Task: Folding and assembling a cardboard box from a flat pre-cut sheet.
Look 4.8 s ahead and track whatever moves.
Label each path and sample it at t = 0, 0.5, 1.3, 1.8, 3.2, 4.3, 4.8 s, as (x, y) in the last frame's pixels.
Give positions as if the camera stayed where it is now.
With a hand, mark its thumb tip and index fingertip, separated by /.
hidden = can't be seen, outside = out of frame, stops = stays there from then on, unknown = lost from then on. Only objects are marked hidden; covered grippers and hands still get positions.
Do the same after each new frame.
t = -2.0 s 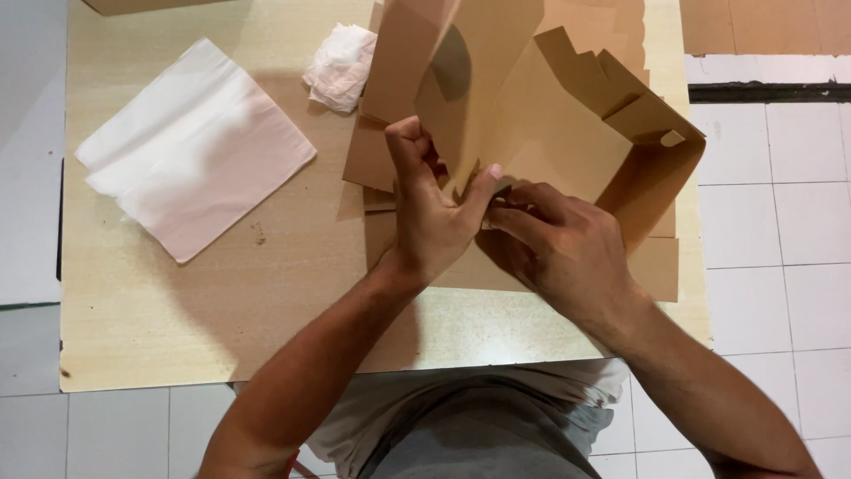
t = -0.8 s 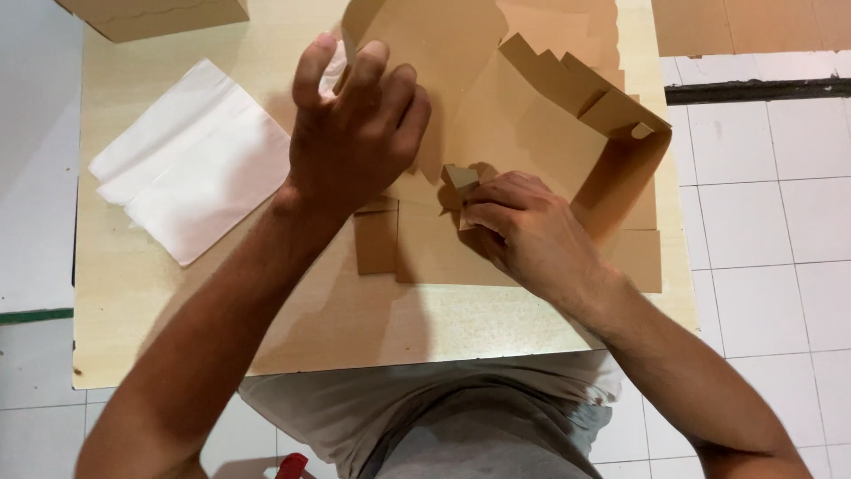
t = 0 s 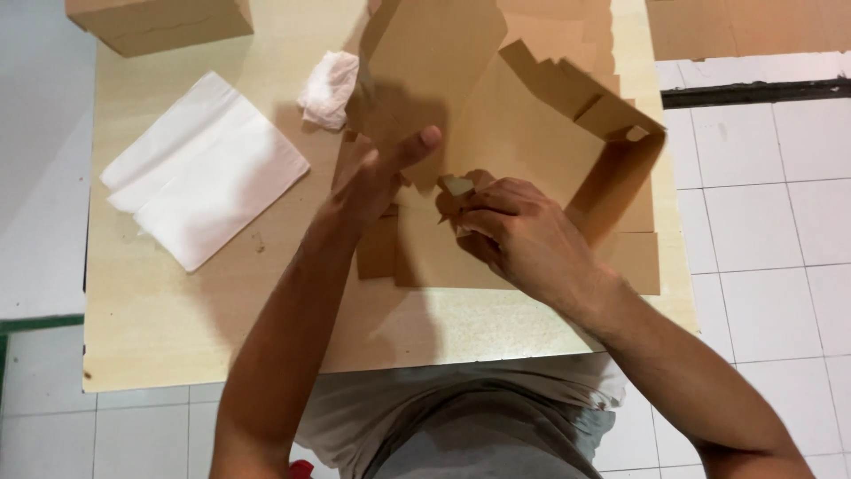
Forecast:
partly folded brown cardboard box with scalloped lid: (503, 122) (493, 128) (486, 130) (490, 129) (499, 170) stops
left hand: (422, 131)/(418, 94) (382, 124)/(399, 114) (425, 173)/(435, 157) (457, 193)/(455, 195) (548, 217)/(535, 210) (541, 209)/(538, 218) (546, 215)/(545, 219)
right hand: (464, 234)/(462, 226) (463, 226)/(462, 223) (453, 226)/(460, 225) (468, 236)/(474, 225) (557, 234)/(566, 256) (568, 229)/(574, 254) (567, 224)/(566, 245)

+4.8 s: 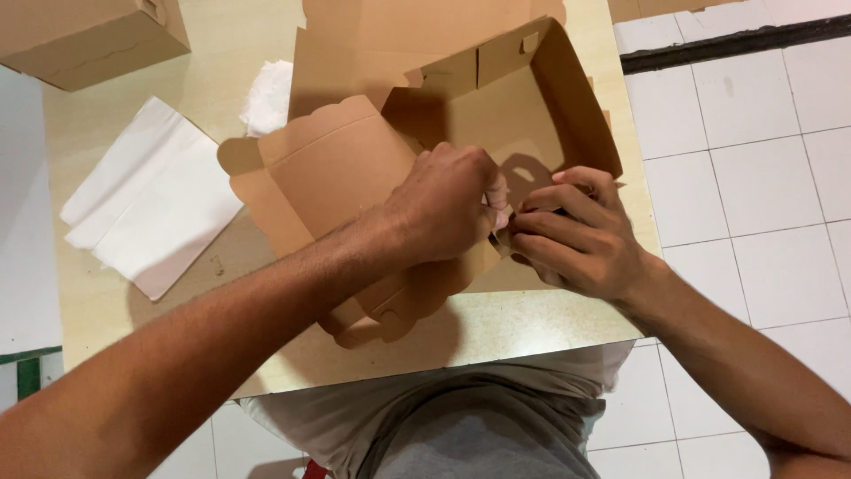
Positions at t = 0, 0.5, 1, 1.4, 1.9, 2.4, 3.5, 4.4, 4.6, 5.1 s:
partly folded brown cardboard box with scalloped lid: (445, 170) (448, 169) (448, 170) (446, 171) (444, 174) (439, 179) (430, 183) (421, 194) (421, 193) (411, 193)
left hand: (498, 215)/(498, 218) (505, 220)/(500, 220) (490, 212)/(488, 216) (487, 213)/(488, 220) (493, 225)/(496, 220) (478, 215)/(490, 221) (477, 234)/(470, 230) (465, 244)/(466, 247) (470, 245)/(467, 238) (471, 242)/(474, 239)
right hand: (510, 228)/(516, 248) (513, 230)/(526, 253) (516, 228)/(524, 254) (517, 228)/(524, 256) (511, 233)/(519, 259) (509, 232)/(516, 258) (490, 244)/(497, 259) (492, 244)/(501, 267) (489, 244)/(496, 266) (482, 235)/(488, 264)

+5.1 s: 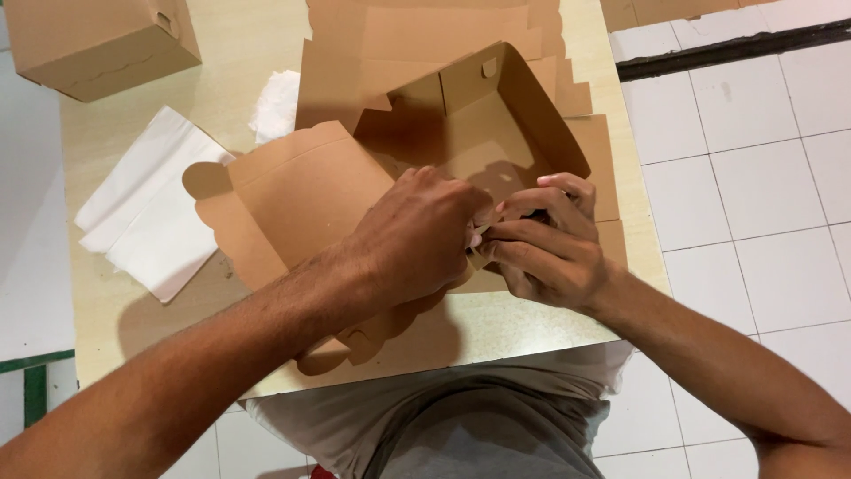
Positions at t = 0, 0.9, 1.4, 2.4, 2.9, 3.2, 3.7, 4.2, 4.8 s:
partly folded brown cardboard box with scalloped lid: (415, 193) (410, 194) (410, 200) (413, 213) (408, 217) (405, 212) (404, 205) (406, 194) (407, 194)
left hand: (473, 240)/(476, 237) (459, 248)/(445, 242) (460, 246)/(445, 245) (470, 247)/(462, 251) (471, 252)/(469, 255) (469, 250)/(467, 258) (468, 232)/(463, 247) stops
right hand: (484, 232)/(490, 261) (471, 250)/(482, 273) (471, 255)/(483, 270) (488, 247)/(497, 271) (482, 252)/(491, 276) (475, 245)/(486, 272) (468, 246)/(480, 272) (463, 243)/(476, 259) (472, 248)/(475, 258)

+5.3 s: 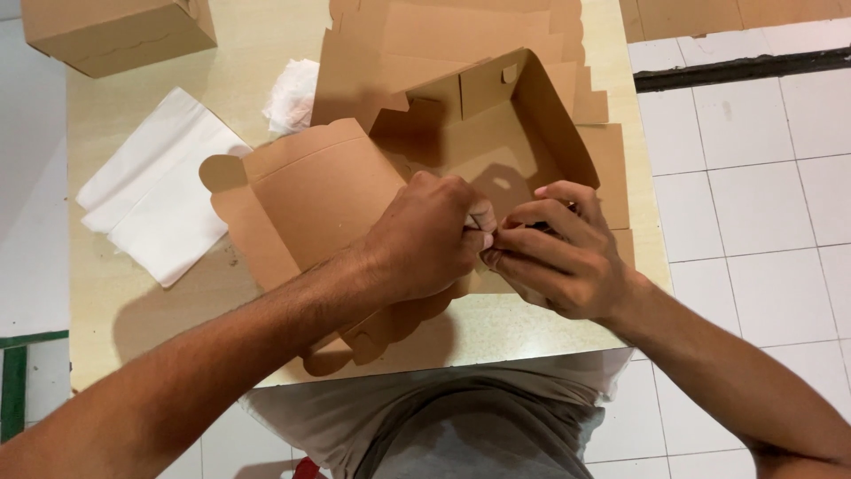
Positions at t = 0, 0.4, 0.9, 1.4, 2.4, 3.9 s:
partly folded brown cardboard box with scalloped lid: (425, 193) (420, 191) (418, 194) (419, 201) (420, 212) (417, 221)
left hand: (483, 231)/(480, 249) (469, 225)/(478, 229) (468, 232)/(462, 230) (453, 232)/(461, 222) (450, 228)/(462, 223) (463, 230)/(460, 226)
right hand: (483, 246)/(496, 264) (480, 242)/(500, 258) (480, 241)/(481, 246) (474, 257)/(473, 255) (479, 262)/(477, 261) (492, 253)/(491, 254)

